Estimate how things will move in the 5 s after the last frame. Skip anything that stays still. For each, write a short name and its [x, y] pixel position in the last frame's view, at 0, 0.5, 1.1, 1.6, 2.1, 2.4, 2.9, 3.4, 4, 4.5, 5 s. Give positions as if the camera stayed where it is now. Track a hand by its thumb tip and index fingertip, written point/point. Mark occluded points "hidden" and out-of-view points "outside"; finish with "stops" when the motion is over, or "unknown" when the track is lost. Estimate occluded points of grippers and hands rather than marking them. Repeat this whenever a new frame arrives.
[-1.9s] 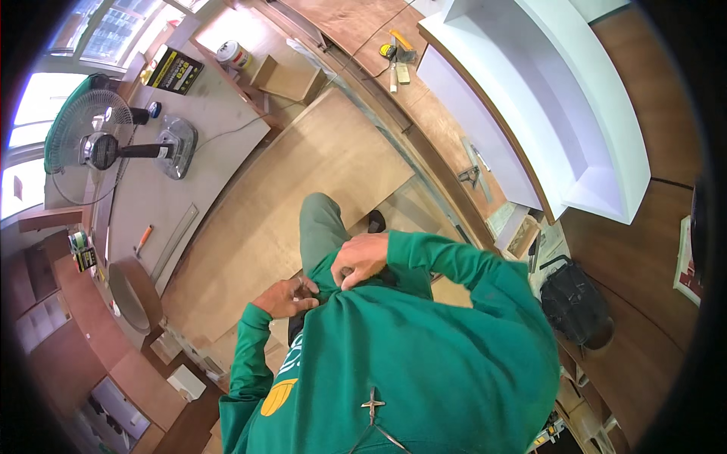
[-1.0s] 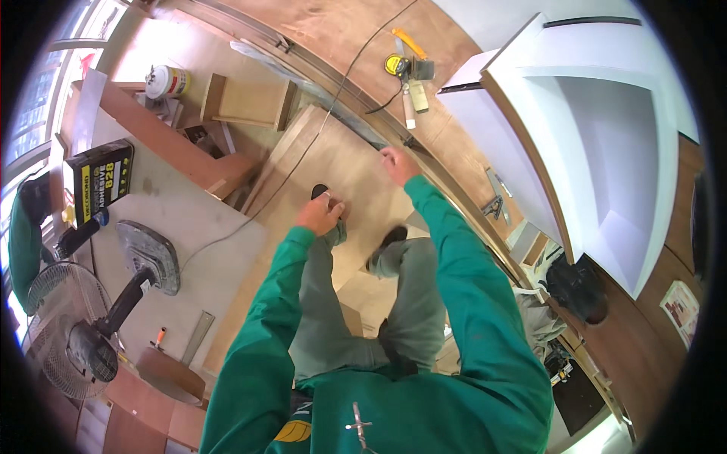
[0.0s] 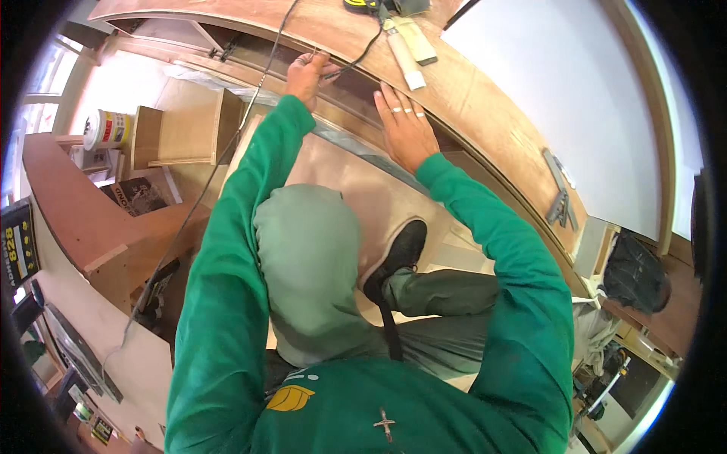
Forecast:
left hand: [327, 54]/[326, 57] [329, 50]/[325, 53] [330, 52]/[326, 54] [328, 56]/[330, 61] [325, 70]/[334, 69] [343, 77]/[350, 77] [351, 70]/[355, 73] [334, 61]/[342, 64] [321, 57]/[324, 61] [301, 65]/[308, 58] [317, 72]/[322, 64]
right hand: [389, 127]/[382, 95] [459, 177]/[457, 148] [437, 159]/[430, 128] [432, 60]/[429, 47] [398, 16]/outside [443, 99]/[441, 78] [511, 187]/[505, 182] [513, 188]/[506, 182] [486, 167]/[478, 158] [415, 56]/[412, 46] [412, 43]/[417, 30]

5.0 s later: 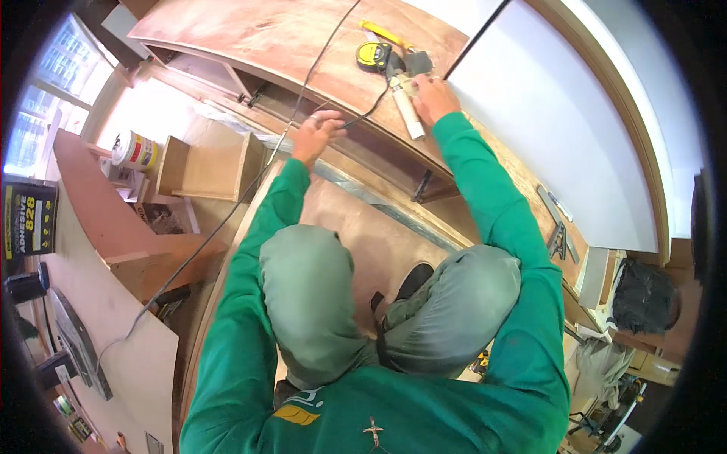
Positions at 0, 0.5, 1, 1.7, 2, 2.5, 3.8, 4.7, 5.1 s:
wide steel blade with tape-wrapped grip: [411, 87] [414, 81] [405, 79] [320, 144] [321, 141] [319, 144] [320, 132] stops
left hand: [334, 121]/[338, 115] [305, 97]/[317, 106] [285, 89]/[290, 85] [299, 106]/[306, 113] [298, 109]/[310, 114] [286, 106]/[305, 109] [319, 108]/[324, 117] [320, 100]/[325, 108] [320, 102]/[325, 109]
right hand: [415, 96]/[419, 85] [415, 90]/[420, 80] [422, 87]/[415, 83] [332, 151]/[326, 150] [330, 147]/[323, 146] [328, 158]/[320, 152] [327, 133]/[315, 134] stops

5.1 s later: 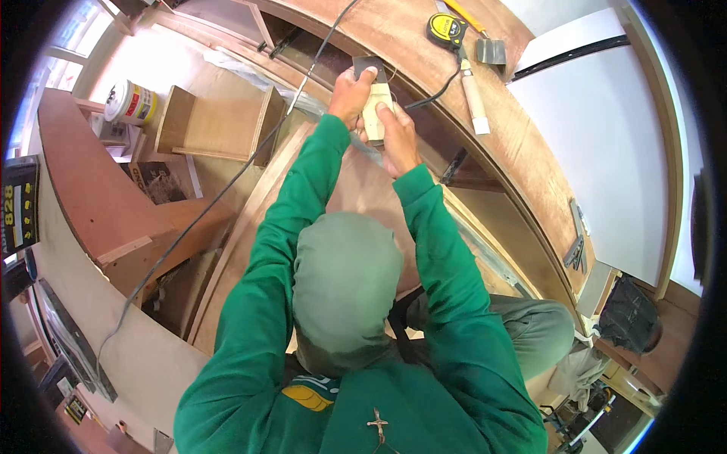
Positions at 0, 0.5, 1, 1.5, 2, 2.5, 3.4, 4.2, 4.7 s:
wide steel blade with tape-wrapped grip: [374, 99] [373, 96] [363, 93] [371, 90] [362, 90] [359, 87] [352, 84] [349, 76] [343, 77]
left hand: [374, 69]/[377, 76] [373, 65]/[374, 73] [362, 63]/[363, 74] [370, 59]/[370, 70] [361, 60]/[362, 69] [357, 57]/[361, 64] [351, 53]/[354, 63] [347, 48]/[348, 58] [341, 49]/[343, 55]
right hand: [380, 105]/[368, 104] [379, 99]/[366, 100] [367, 98]/[355, 98] [375, 94]/[362, 94] [366, 93]/[359, 92] [365, 88]/[358, 88] [357, 84]/[350, 84] [355, 74]/[349, 77] [347, 77]/[344, 78]

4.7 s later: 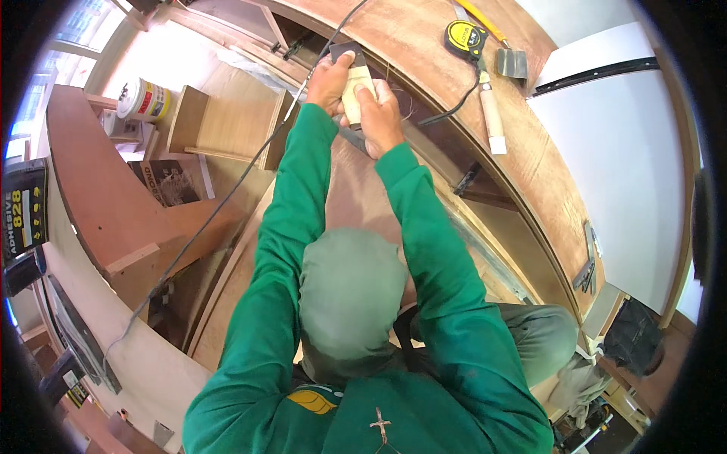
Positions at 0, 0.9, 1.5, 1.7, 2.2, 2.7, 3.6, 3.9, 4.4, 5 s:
wide steel blade with tape-wrapped grip: [354, 84] [352, 76] [349, 73] [341, 73] [342, 69] [337, 68] [332, 64] [337, 65] [439, 114] [556, 157]
thin strip of wood edging: [404, 93] [404, 93] [404, 93] [404, 93] [404, 93] [404, 93] [404, 93] [404, 93] [394, 115] [401, 116]
left hand: [352, 54]/[356, 61] [348, 45]/[350, 54] [341, 42]/[346, 51] [335, 43]/[343, 56] [337, 40]/[345, 51] [328, 39]/[336, 51] [325, 36]/[333, 48] [329, 40]/[340, 52] [352, 41]/[351, 46] [361, 48]/[359, 51]
right hand: [359, 86]/[355, 86] [354, 77]/[350, 77] [351, 74]/[348, 75] [343, 76]/[340, 77] [345, 70]/[341, 69] [338, 68]/[334, 68] [334, 64]/[331, 64] [338, 70]/[335, 69] [454, 117]/[447, 109] [563, 152]/[557, 149]

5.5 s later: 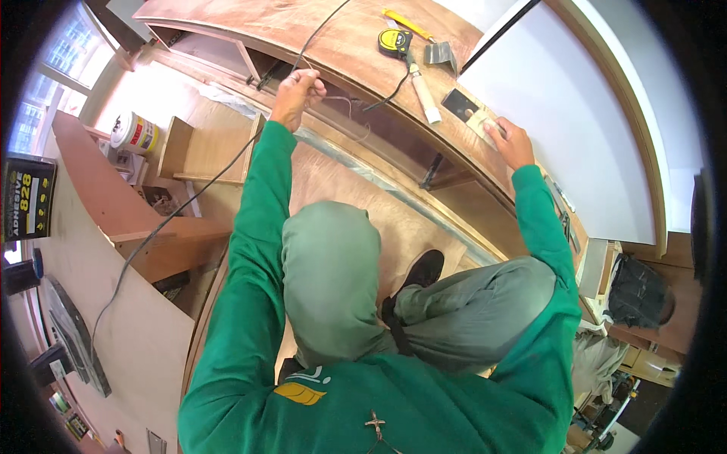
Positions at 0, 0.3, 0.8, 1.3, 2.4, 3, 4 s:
metal file with wooden handle: [415, 70] [415, 70] [415, 70] [415, 70] [433, 47] [340, 156] [326, 139]
thin strip of wood edging: [344, 101] [298, 80] [277, 80] hidden hidden hidden hidden
left hand: [314, 73]/[316, 75] [297, 103]/[303, 103] [247, 112]/[250, 111] [281, 136]/[282, 131] [345, 106]/[345, 77] [311, 96]/[324, 100] [333, 91]/[336, 99]
right hand: [489, 128]/[494, 126] [479, 111]/[482, 93] [449, 61]/[442, 56] [426, 70]/[427, 58] [427, 57]/[424, 51] [337, 162]/[340, 161] [321, 142]/[325, 142]

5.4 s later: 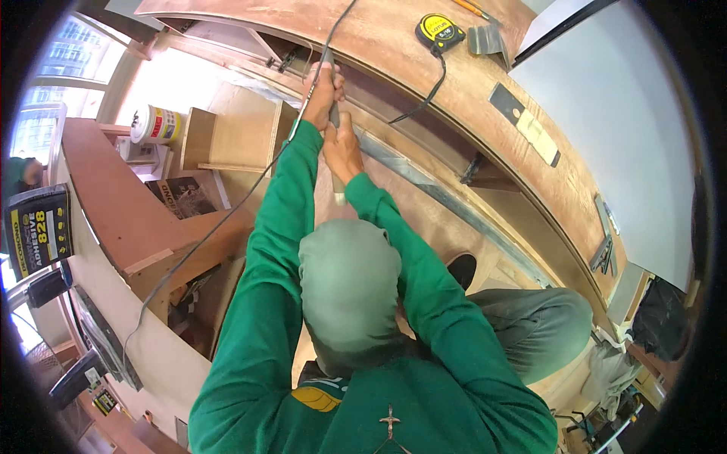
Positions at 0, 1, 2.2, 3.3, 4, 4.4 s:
metal file with wooden handle: [334, 123] [347, 131] [360, 144] [343, 131] [328, 119] [326, 114]
left hand: [327, 64]/[338, 71] [346, 71]/[353, 80] [366, 86]/[372, 96] [343, 68]/[349, 78] [324, 57]/[332, 67] [319, 56]/[328, 65]
right hand: [329, 123]/[336, 118] [341, 136]/[346, 131] [356, 146]/[363, 132] [337, 131]/[342, 128] [322, 119]/[330, 113] [321, 114]/[328, 104]

